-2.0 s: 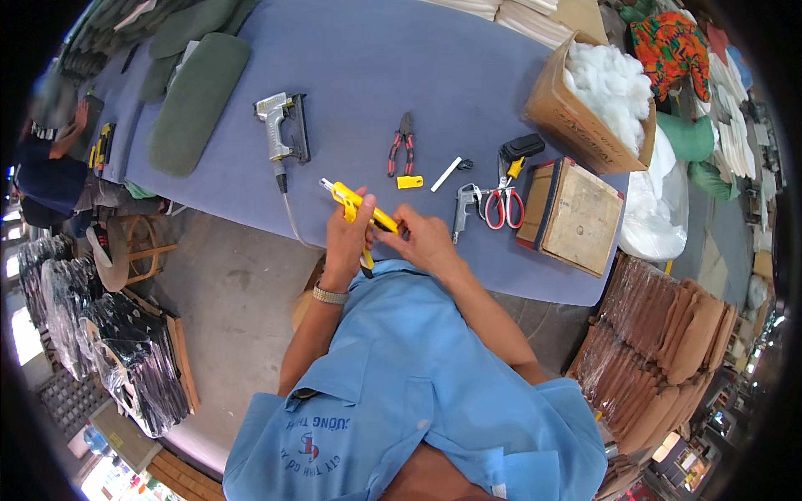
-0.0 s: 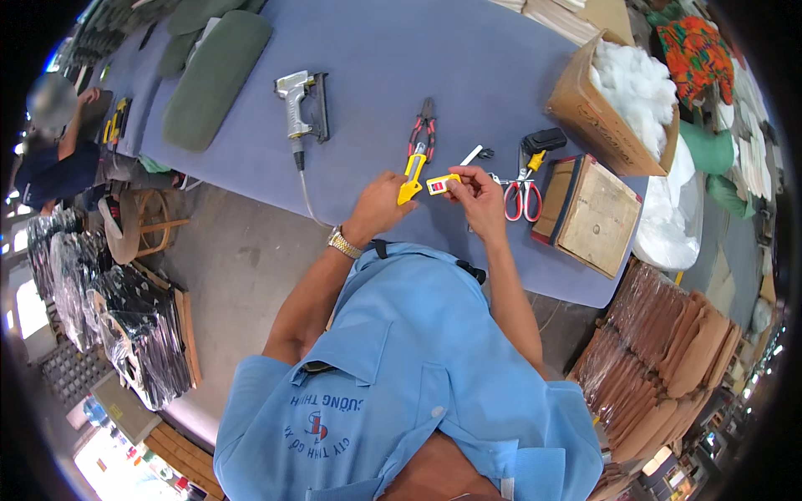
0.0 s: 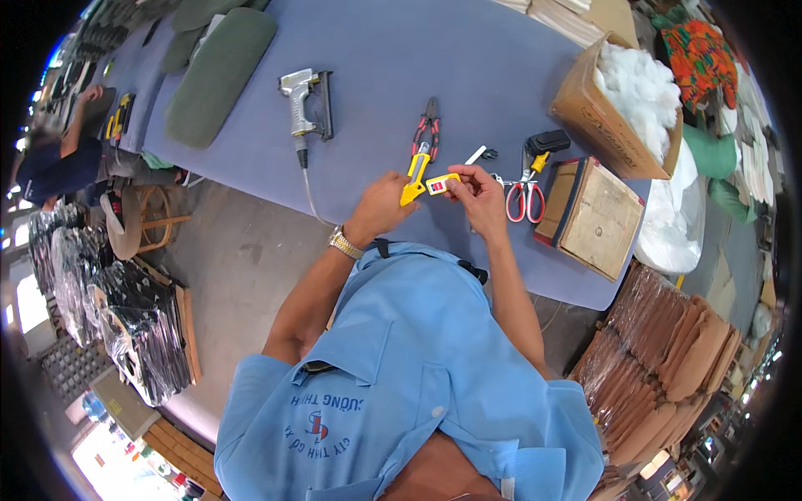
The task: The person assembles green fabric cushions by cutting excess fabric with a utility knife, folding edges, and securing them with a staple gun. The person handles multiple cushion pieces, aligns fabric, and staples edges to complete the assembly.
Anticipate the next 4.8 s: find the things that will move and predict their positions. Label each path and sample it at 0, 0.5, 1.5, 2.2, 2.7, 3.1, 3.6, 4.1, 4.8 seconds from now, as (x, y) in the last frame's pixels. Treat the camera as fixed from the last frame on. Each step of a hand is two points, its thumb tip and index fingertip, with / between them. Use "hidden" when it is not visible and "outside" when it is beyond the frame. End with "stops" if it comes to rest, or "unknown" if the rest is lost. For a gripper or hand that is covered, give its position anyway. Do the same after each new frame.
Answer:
yellow utility knife: (415, 177) (412, 173) (404, 179) (360, 167) (210, 218) (155, 297) (154, 302) (120, 293) (126, 330)
small yellow blade case: (442, 184) (433, 216) (506, 132) (507, 148) stops
small black knife end cap: (489, 154) (489, 154) (488, 149) (443, 194) (211, 232) (131, 254) (134, 284) (109, 278) (118, 328)
left hand: (416, 207)/(409, 181) (445, 237)/(433, 173) (410, 183)/(404, 168) (357, 148)/(365, 138) (200, 208)/(209, 193) (145, 300)/(149, 293) (147, 315)/(150, 309) (108, 299)/(110, 295) (117, 337)/(118, 332)
right hand: (449, 181)/(448, 170) (441, 206)/(435, 197) (483, 159)/(492, 150) (445, 185)/(446, 178) (280, 148)/(280, 143) (144, 250)/(143, 249) (147, 290)/(149, 290) (115, 283)/(117, 281) (125, 329)/(126, 325)

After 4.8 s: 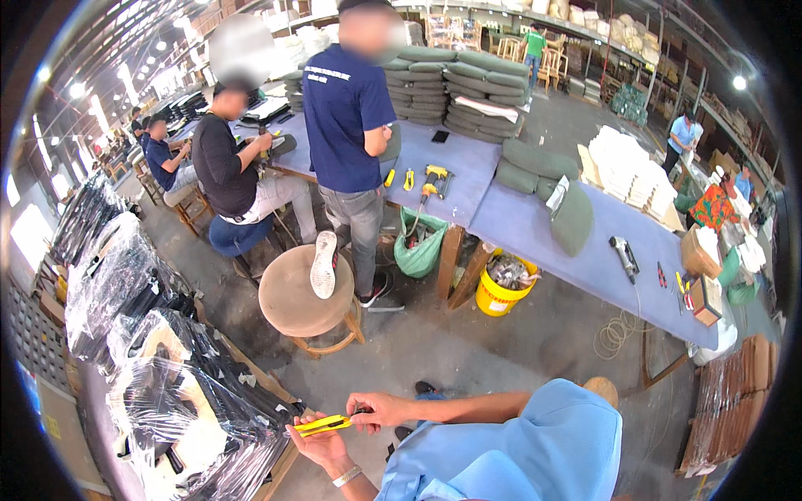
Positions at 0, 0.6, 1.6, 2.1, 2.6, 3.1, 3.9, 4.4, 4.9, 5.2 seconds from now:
yellow utility knife: (322, 425) (367, 416) (511, 318) (480, 271) (468, 271) (481, 295) (519, 352) (428, 342) (250, 325) (179, 326)
small black knife end cap: (361, 411) (405, 403) (536, 322) (507, 274) (493, 269) (509, 296) (538, 370) (458, 347) (270, 313) (192, 306)
left hand: (285, 428)/(296, 421) (332, 413)/(342, 402) (514, 309)/(510, 297) (477, 260)/(475, 251) (465, 263)/(463, 254) (482, 287)/(485, 278) (530, 347)/(533, 348) (438, 339)/(442, 334) (246, 321)/(250, 315) (175, 321)/(177, 316)
right hand: (352, 420)/(348, 416) (395, 410)/(385, 404) (534, 323)/(525, 318) (509, 270)/(505, 269) (493, 266)/(487, 265) (511, 290)/(504, 290) (546, 367)/(536, 365) (464, 343)/(455, 342) (268, 310)/(267, 312) (190, 304)/(189, 309)

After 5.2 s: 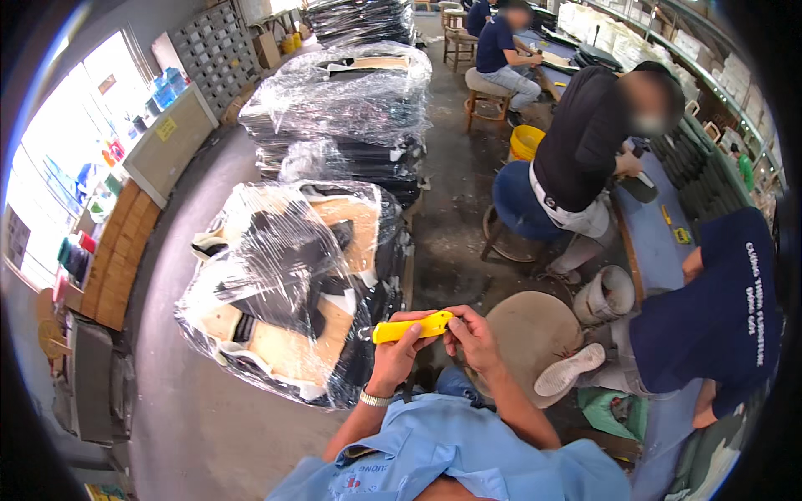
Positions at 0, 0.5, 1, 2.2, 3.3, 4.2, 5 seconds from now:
yellow utility knife: (411, 328) (396, 244) (487, 137) (515, 120) (509, 131) (509, 125) (506, 132)
small black knife end cap: (450, 322) (421, 235) (504, 140) hidden hidden hidden hidden
left hand: (414, 325)/(420, 315) (395, 241)/(396, 233) (488, 135)/(488, 133) (512, 117)/(512, 119) (510, 129)/(508, 129) (506, 122)/(505, 122) (505, 132)/(505, 131)
right hand: (451, 320)/(442, 315) (422, 228)/(411, 232) (506, 136)/(498, 139) (532, 122)/(521, 122) (527, 136)/(516, 134) (525, 127)/(516, 127) (531, 129)/(522, 127)

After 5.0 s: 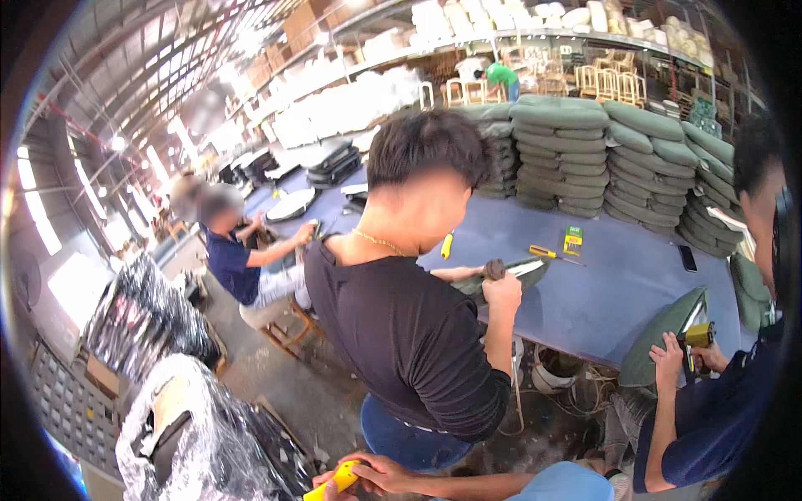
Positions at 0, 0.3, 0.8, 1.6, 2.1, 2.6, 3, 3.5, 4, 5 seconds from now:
yellow utility knife: (333, 482) (347, 495) outside hidden hidden hidden hidden hidden hidden hidden
left hand: (332, 479)/(330, 466) (343, 487)/(344, 476) outside unknown
right hand: (351, 455)/(338, 452) (375, 474)/(359, 467) outside unknown

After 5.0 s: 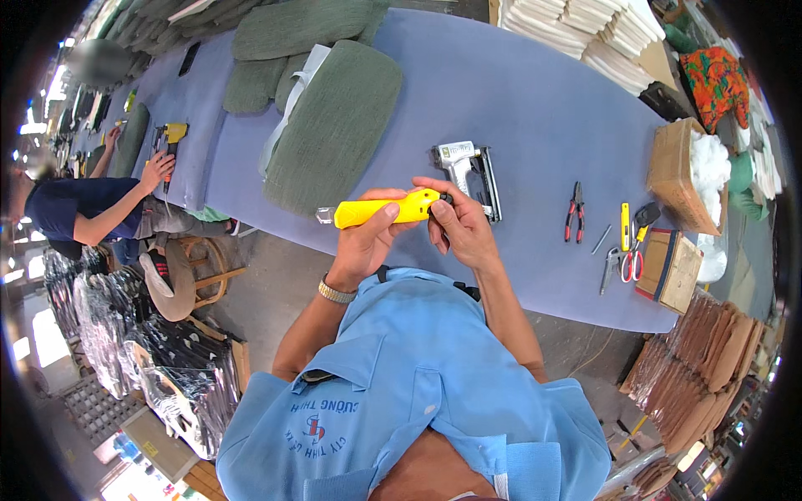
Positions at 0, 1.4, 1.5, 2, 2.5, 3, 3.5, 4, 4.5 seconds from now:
yellow utility knife: (385, 210) (548, 203) (548, 203) hidden hidden hidden hidden (554, 178) (445, 104)
green fabric cushion with white lining: (332, 128) (332, 128) (332, 128) (326, 134) (344, 119) (347, 123) (350, 107) (354, 125) (370, 134)
left hand: (389, 206)/(400, 190) (382, 258)/(386, 265) (383, 259)/(384, 269) (300, 168)/(293, 161) (345, 187)/(323, 151) (356, 199)/(321, 160) (354, 194)/(331, 145) (377, 210)/(350, 165) (390, 212)/(357, 152)
right hand: (434, 200)/(416, 183) (473, 192)/(481, 162) (476, 183)/(483, 155) (446, 149)/(452, 139) (414, 142)/(416, 143) (520, 147)/(537, 135) (555, 192)/(576, 190) (561, 177)/(572, 173) (474, 122)/(482, 101)

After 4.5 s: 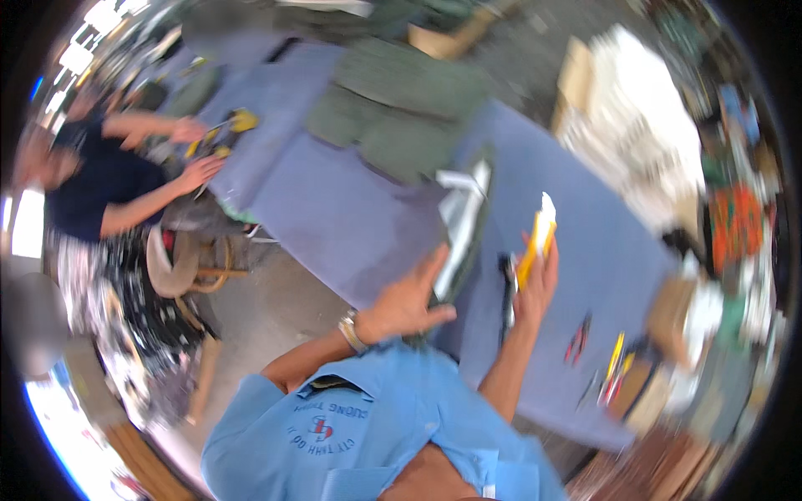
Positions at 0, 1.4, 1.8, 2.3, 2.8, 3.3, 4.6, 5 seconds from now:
yellow utility knife: (536, 244) (555, 278) (514, 271) (504, 261) (496, 260) (491, 264) stops
green fabric cushion with white lining: (461, 238) (442, 243) (438, 240) (442, 237) stops
left hand: (448, 309)/(439, 245) (480, 222)/(476, 213) (466, 204)/(459, 209) (464, 206)/(459, 211) (462, 203)/(455, 207) (462, 203)/(453, 206) (451, 231)/(454, 226) (455, 204)/(450, 214)
right hand: (539, 252)/(549, 233) (532, 272)/(545, 256) (494, 260)/(507, 244) (482, 250)/(495, 233) (476, 249)/(488, 231) (473, 252)/(486, 233) stops

